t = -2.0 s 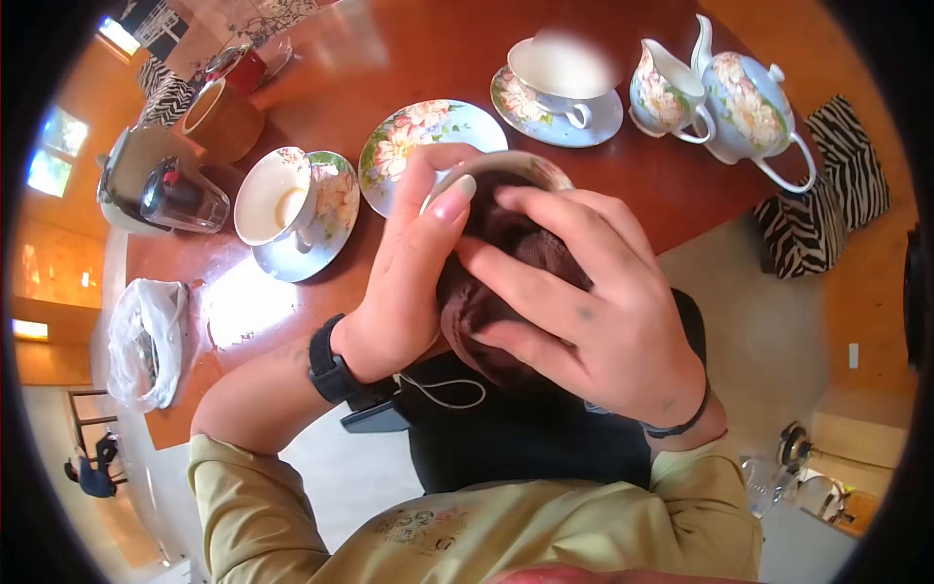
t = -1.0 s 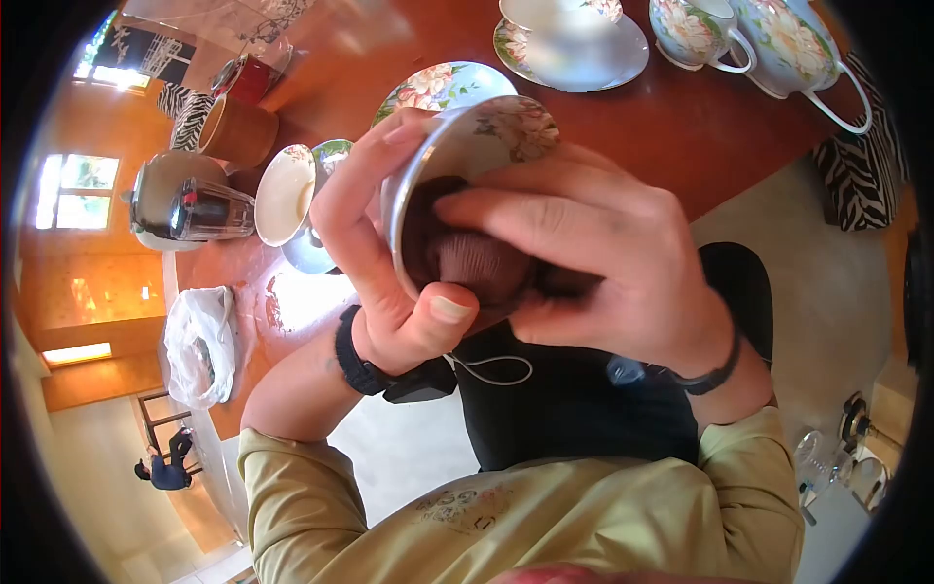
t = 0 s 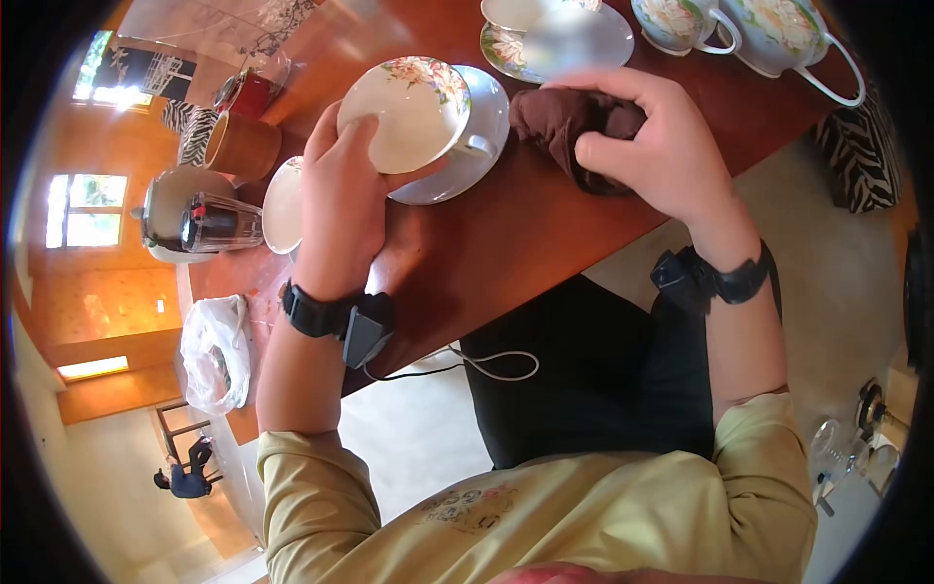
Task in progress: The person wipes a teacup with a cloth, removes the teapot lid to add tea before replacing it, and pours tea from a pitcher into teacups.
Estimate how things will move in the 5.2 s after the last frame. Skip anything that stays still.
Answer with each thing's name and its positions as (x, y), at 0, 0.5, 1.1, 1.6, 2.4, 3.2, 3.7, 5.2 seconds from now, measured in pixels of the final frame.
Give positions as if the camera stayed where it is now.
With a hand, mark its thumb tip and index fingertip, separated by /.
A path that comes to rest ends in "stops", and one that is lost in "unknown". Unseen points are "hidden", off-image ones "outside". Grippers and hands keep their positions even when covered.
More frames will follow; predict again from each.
floral teacup: (283, 206) (283, 206) (283, 206) (283, 206) (283, 206) (299, 199) (433, 204) (540, 234)
brown cloth: (569, 128) (565, 130) (559, 131) (561, 135) (562, 135) (560, 136) (570, 129) (634, 117)
left hand: (384, 114)/(391, 92) (379, 97)/(382, 89) (436, 138)/(384, 27) (445, 146)/(392, 31) (339, 216)/(310, 94) (301, 245)/(302, 148) (485, 286)/(362, 35) (574, 357)/(429, 158)
right hand: (594, 144)/(562, 95) (581, 146)/(539, 98) (582, 146)/(542, 93) (585, 148)/(547, 100) (585, 148)/(547, 98) (583, 150)/(544, 102) (587, 144)/(558, 89) (656, 176)/(671, 41)

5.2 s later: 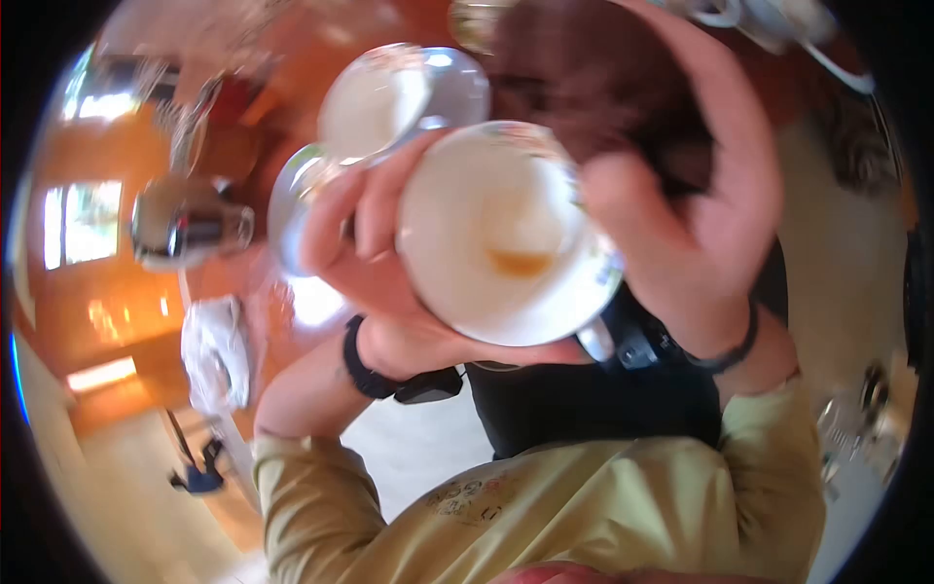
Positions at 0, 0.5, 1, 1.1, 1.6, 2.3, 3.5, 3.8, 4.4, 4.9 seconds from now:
floral teacup: (508, 234) (428, 289) (466, 265) (445, 263) (442, 266) (491, 277) (277, 203) stops
brown cloth: (606, 95) (651, 131) (497, 307) (442, 294) (443, 283) (556, 324) (582, 75) (583, 81) (568, 83) (577, 84)
left hand: (558, 358)/(365, 166) (534, 407)/(347, 180) (533, 313)/(388, 188) (523, 283)/(391, 187) (487, 276)/(454, 190) (545, 307)/(513, 283) (298, 230)/(264, 221) (294, 241)/(262, 221) (307, 254)/(235, 219) (347, 291)/(314, 242)
right hand: (636, 166)/outside (641, 210)/(619, 37) (547, 378)/(492, 275) (508, 318)/(474, 246) (534, 314)/(511, 239) (532, 363)/(491, 279) (622, 77)/(595, 16) (611, 77)/(587, 20) (599, 90)/(580, 21) (603, 83)/(581, 24)

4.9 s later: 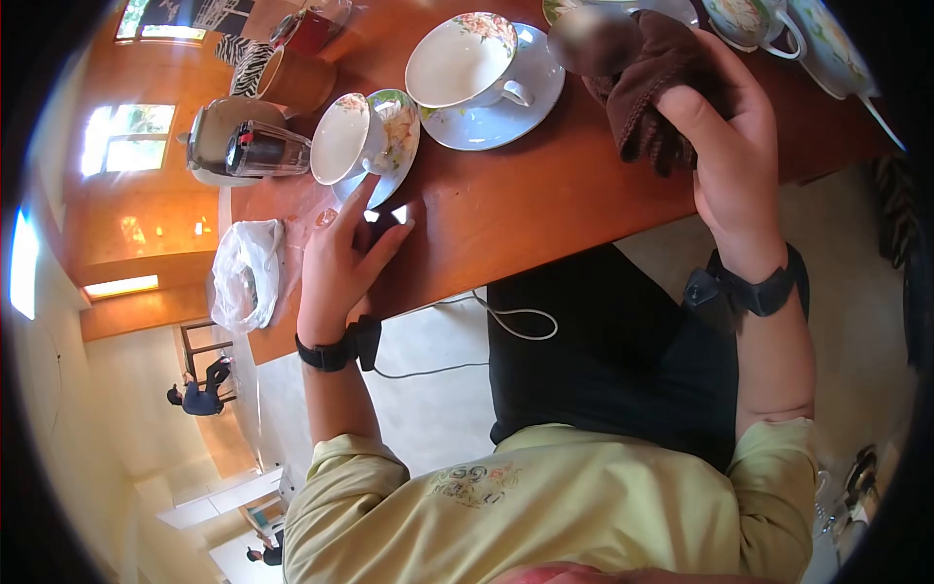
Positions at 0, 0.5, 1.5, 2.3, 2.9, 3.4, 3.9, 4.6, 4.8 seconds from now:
brown cloth: (649, 85) (662, 84) (690, 84) (670, 130) stops
floral teapot: hidden hidden hidden hidden hidden hidden (288, 164) (261, 283) (259, 286)
light blue teapot lid: hidden hidden hidden hidden hidden hidden (187, 113) (234, 267) (233, 273)
left hand: (397, 230)/(375, 178) (412, 225)/(390, 172) (586, 368)/(600, 334) (576, 357)/(574, 350) (595, 359)/(594, 349) (602, 382)/(591, 374) (585, 380)/(576, 377) (587, 380)/(587, 366) (586, 380)/(587, 369)

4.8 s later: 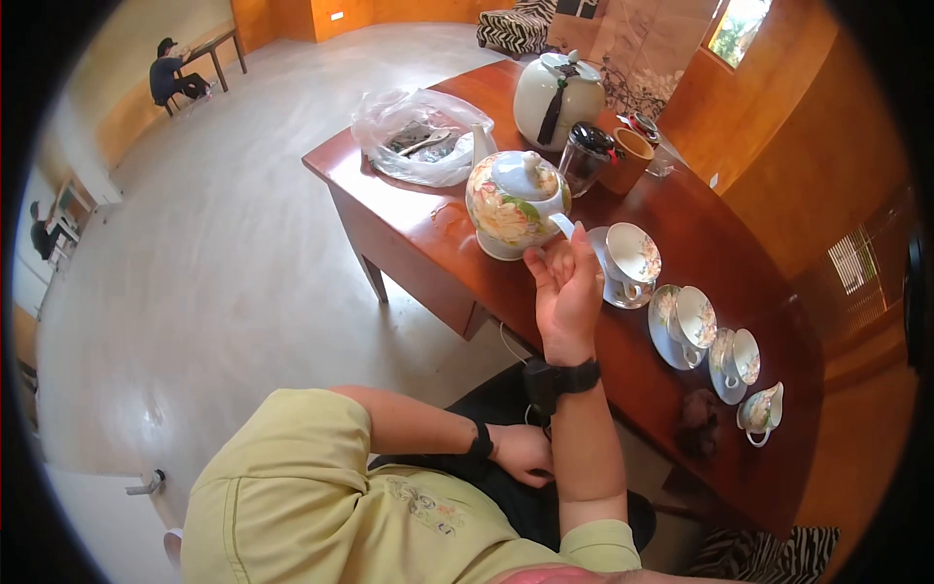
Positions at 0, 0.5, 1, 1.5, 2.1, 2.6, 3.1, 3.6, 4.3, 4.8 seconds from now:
light blue teapot lid: (525, 172) (517, 165) (505, 165) (542, 138) (558, 151) (564, 153) (562, 153) (560, 156) (534, 152) (509, 172)
left hand: (545, 479)/(549, 474) (548, 480)/(540, 474) (419, 136)/(416, 142) (411, 149)/(408, 143) (408, 143)/(412, 142) (403, 147)/(404, 142) (402, 148)/(403, 144) (475, 103)/(474, 98) (454, 159)/(448, 159) (464, 202)/(463, 180)
right hand: (587, 228)/(578, 272) (516, 196)/(508, 161) (535, 180)/(513, 156) (591, 155)/(567, 127) (609, 170)/(585, 138) (617, 171)/(592, 142) (612, 174)/(590, 142) (610, 174)/(587, 142) (572, 180)/(564, 146) (527, 209)/(524, 155)

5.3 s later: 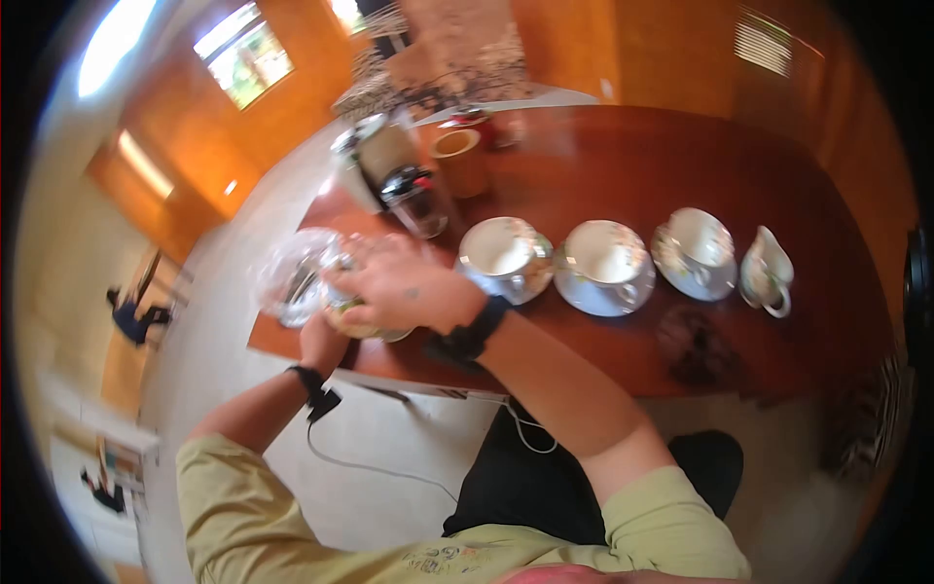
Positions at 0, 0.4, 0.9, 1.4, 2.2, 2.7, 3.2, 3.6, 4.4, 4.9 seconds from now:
floral teapot: (368, 304) (381, 295) (397, 308) (720, 379) (834, 330) (842, 311) (843, 303) (844, 300) stops
light blue teapot lid: (344, 273) (373, 278) (378, 288) (748, 352) (843, 283) (844, 265) (843, 260) stops
left hand: (354, 318)/(345, 315) (352, 314)/(344, 307) (353, 314)/(345, 307) (326, 307)/(326, 305) (310, 313)/(309, 299) (333, 291)/(330, 298) (321, 304)/(324, 321) (317, 303)/(323, 314) (321, 307)/(324, 319) (322, 306)/(323, 323)
right hand: (345, 318)/(326, 270) (398, 318)/(415, 298) (425, 299)/(415, 323) (818, 402)/(797, 465) (893, 312)/(899, 357) unknown

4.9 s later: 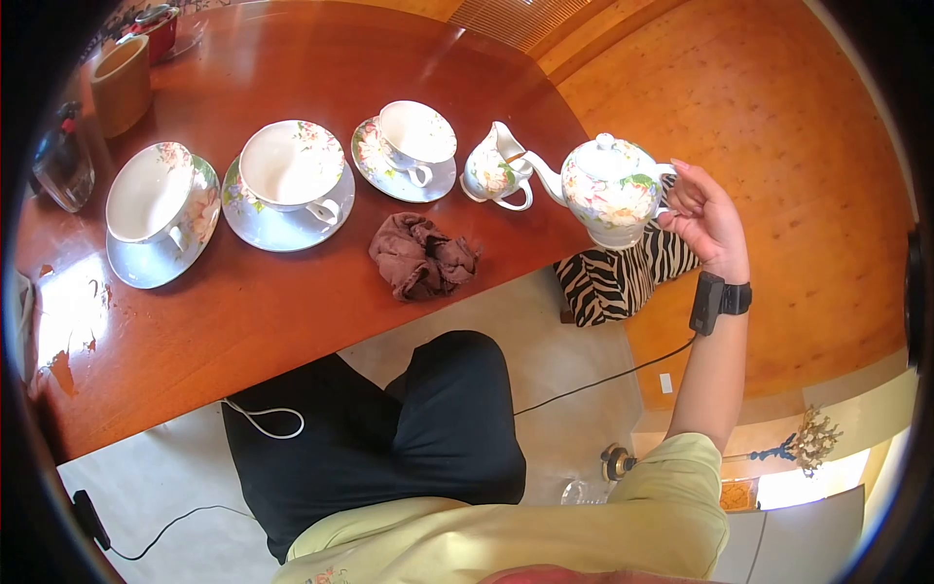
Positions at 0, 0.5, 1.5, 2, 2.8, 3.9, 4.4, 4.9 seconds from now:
floral teapot: (610, 191) (610, 191) (596, 206) (572, 206) (564, 170) stops
light blue teapot lid: (604, 153) (604, 153) (606, 171) (597, 184) (586, 148) (586, 148) (586, 148) hidden
small floral pitcher: (495, 166) (495, 166) (495, 166) (495, 166) (495, 166) (496, 180) (492, 164) (497, 139)
right hand: (681, 162)/(684, 171) (681, 159)/(706, 197) (669, 204)/(679, 237) (633, 235)/(627, 270) (548, 179)/(560, 179) (532, 183)/(520, 177) (538, 158)/(524, 154) (529, 123)/(526, 131)

